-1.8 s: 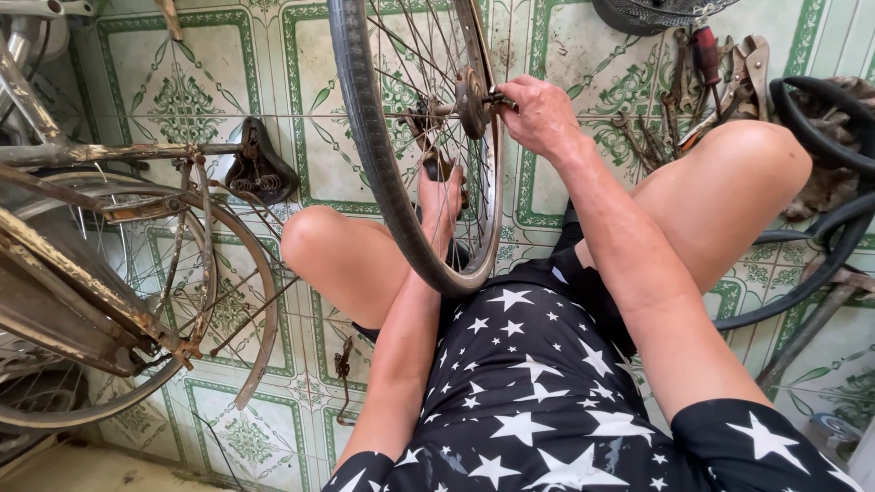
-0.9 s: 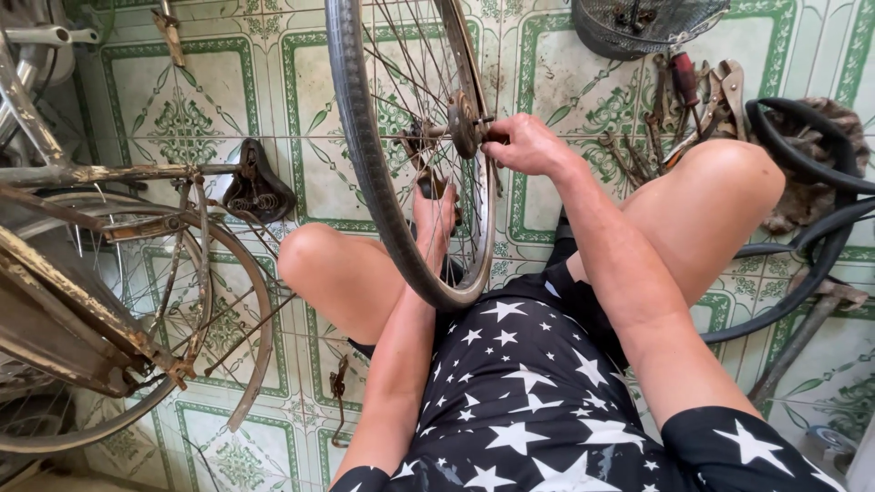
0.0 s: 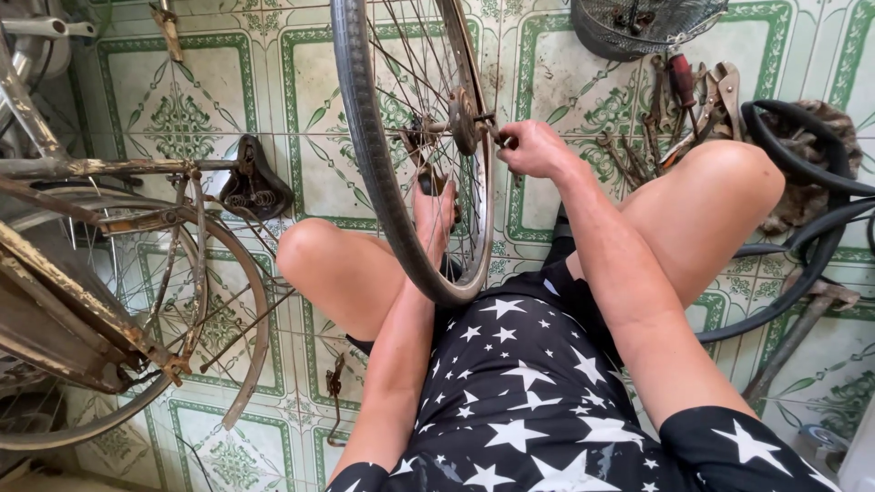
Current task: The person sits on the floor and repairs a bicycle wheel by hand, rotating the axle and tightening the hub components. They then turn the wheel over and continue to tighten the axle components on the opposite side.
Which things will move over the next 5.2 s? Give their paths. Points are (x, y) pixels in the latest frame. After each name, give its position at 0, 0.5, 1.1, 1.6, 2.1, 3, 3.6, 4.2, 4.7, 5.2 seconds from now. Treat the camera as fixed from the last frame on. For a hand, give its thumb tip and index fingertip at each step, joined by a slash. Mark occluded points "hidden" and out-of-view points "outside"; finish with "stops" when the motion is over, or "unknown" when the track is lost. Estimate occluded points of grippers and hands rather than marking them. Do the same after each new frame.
small metal spanner: (509, 154) (503, 131) (499, 130) (493, 165) (502, 151) (501, 141) (505, 159) (502, 120) (500, 121) (502, 136)
right hand: (503, 153)/(499, 141) (491, 131)/(491, 119) (489, 134)/(483, 123) (489, 157)/(485, 151) (498, 150)/(492, 134) (492, 140)/(482, 128) (499, 159)/(497, 149) (499, 117)/(490, 107) (496, 120)/(489, 110) (491, 137)/(485, 124)

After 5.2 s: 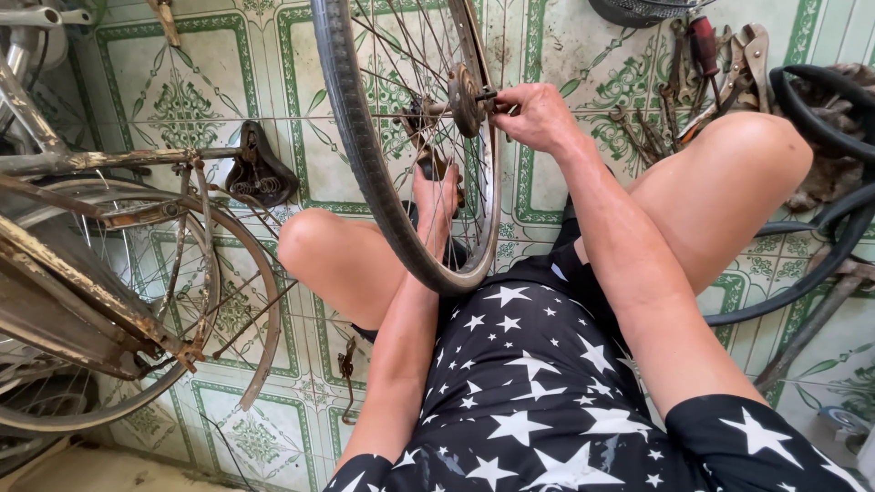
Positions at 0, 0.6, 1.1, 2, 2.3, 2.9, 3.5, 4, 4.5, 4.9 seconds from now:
bicycle wheel with grey tire: (413, 108) (434, 109) (456, 86) (424, 99) (413, 106) (414, 105) (412, 105) (412, 105) (414, 109) (437, 92)
small metal spanner: (505, 115) (506, 122) (505, 138) (511, 124) (507, 110) (505, 122) (503, 116) (502, 102) (500, 115) (501, 97)
wrench with black and yellow handle: (431, 163) (441, 157) (433, 144) (435, 154) (429, 159) (431, 160) (430, 160) (430, 160) (432, 160) (443, 149)
right hand: (493, 116)/(486, 101) (502, 129)/(498, 124) (499, 126)/(503, 122) (507, 120)/(506, 107) (501, 116)/(500, 101) (497, 119)/(490, 103) (495, 117)/(490, 102) (490, 110)/(488, 103) (498, 120)/(490, 112) (500, 100)/(496, 88)

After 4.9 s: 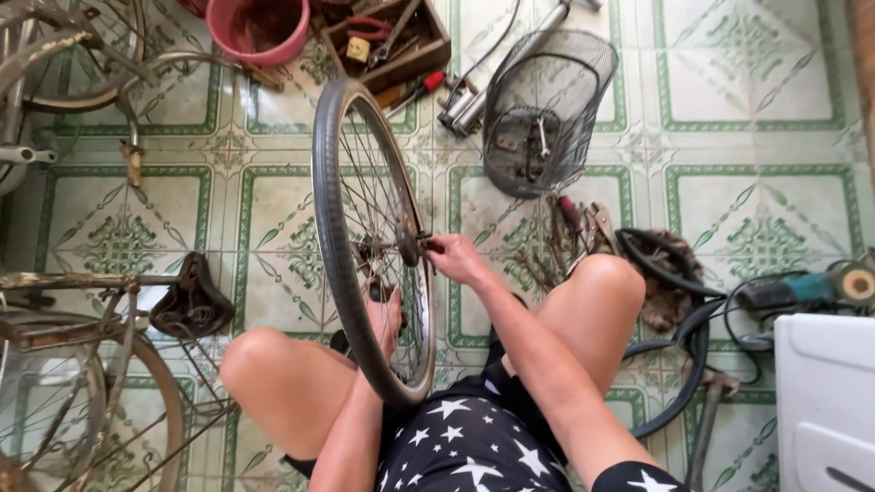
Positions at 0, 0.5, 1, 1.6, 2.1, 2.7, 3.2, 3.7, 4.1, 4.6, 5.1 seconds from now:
bicycle wheel with grey tire: (375, 243) (377, 230) (364, 251) (361, 253) stops
small metal spanner: (427, 249) (433, 246) (439, 256) (434, 252) (433, 251) (433, 252) (431, 256) (433, 280) (442, 266) (436, 256) (432, 256)
right hand: (426, 251)/(422, 242) (427, 249)/(420, 241) (436, 261)/(435, 254) (431, 257)/(428, 248) (428, 255)/(423, 248) (427, 255)/(424, 248) (425, 259)/(420, 250) (425, 271)/(424, 268) (435, 264)/(433, 256) (436, 259)/(427, 252) (429, 260)/(423, 252)

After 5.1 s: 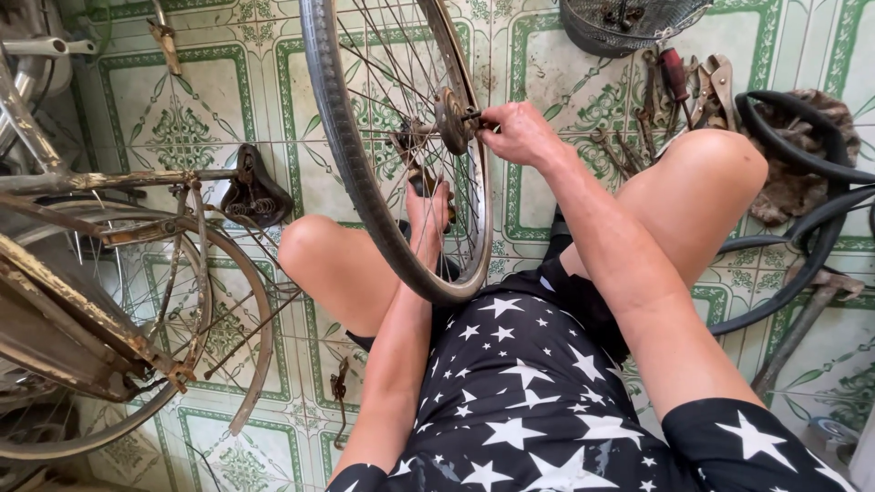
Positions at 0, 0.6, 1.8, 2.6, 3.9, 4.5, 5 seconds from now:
small metal spanner: (487, 127) (485, 132) (489, 127) (484, 145) (485, 130) (484, 124) (482, 135)

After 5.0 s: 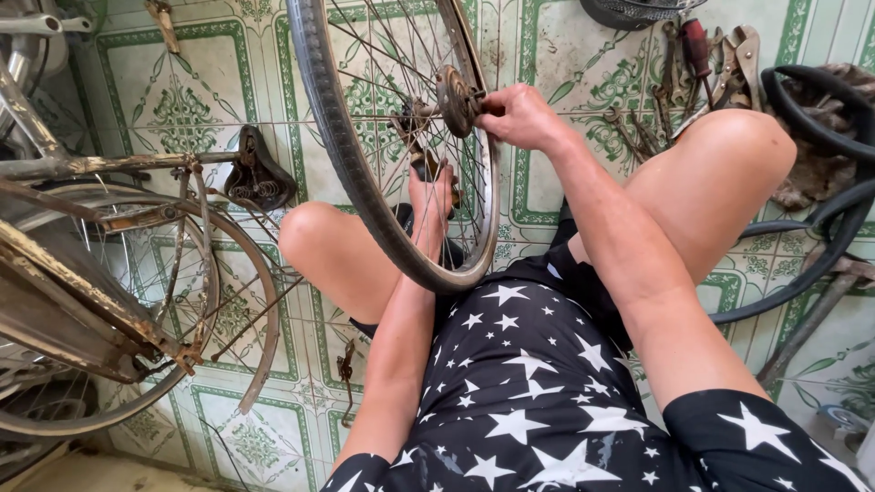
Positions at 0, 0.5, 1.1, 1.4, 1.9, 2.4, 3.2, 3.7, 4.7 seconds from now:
small metal spanner: (489, 119) (499, 145) (493, 107) (490, 104) (490, 109) (487, 108) (499, 119) (491, 106) (491, 141)
right hand: (479, 120)/(475, 115) (489, 139)/(487, 130) (487, 111)/(481, 98) (485, 108)/(478, 96) (482, 113)/(476, 104) (475, 110)/(469, 102) (494, 123)/(493, 113) (484, 109)/(481, 99) (480, 123)/(478, 124)

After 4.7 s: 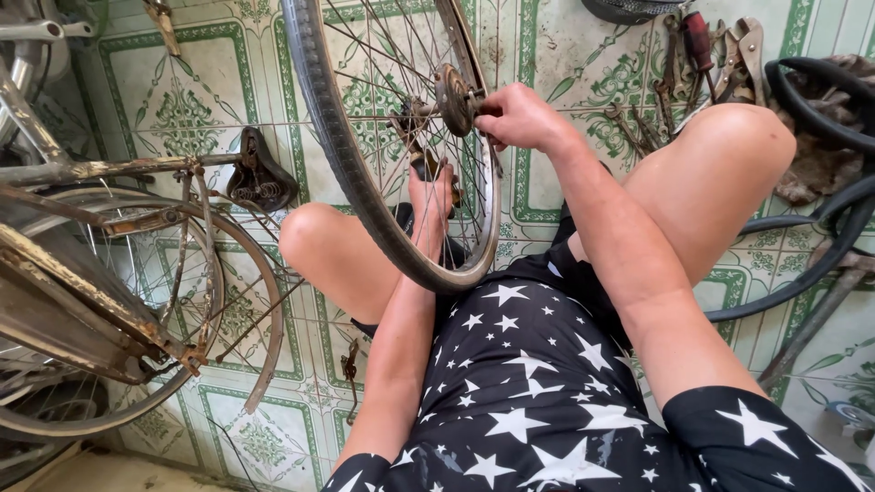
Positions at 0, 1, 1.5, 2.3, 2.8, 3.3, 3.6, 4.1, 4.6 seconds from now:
small metal spanner: (491, 139) (497, 126) (493, 108) (488, 98) (487, 122) (484, 136) (499, 147) (493, 110) (489, 99)
right hand: (480, 121)/(477, 123) (491, 124)/(488, 117) (490, 114)/(483, 101) (484, 104)/(479, 90) (478, 122)/(475, 119) (480, 128)/(477, 128) (488, 138)/(487, 132) (486, 116)/(483, 106) (485, 107)/(481, 96)

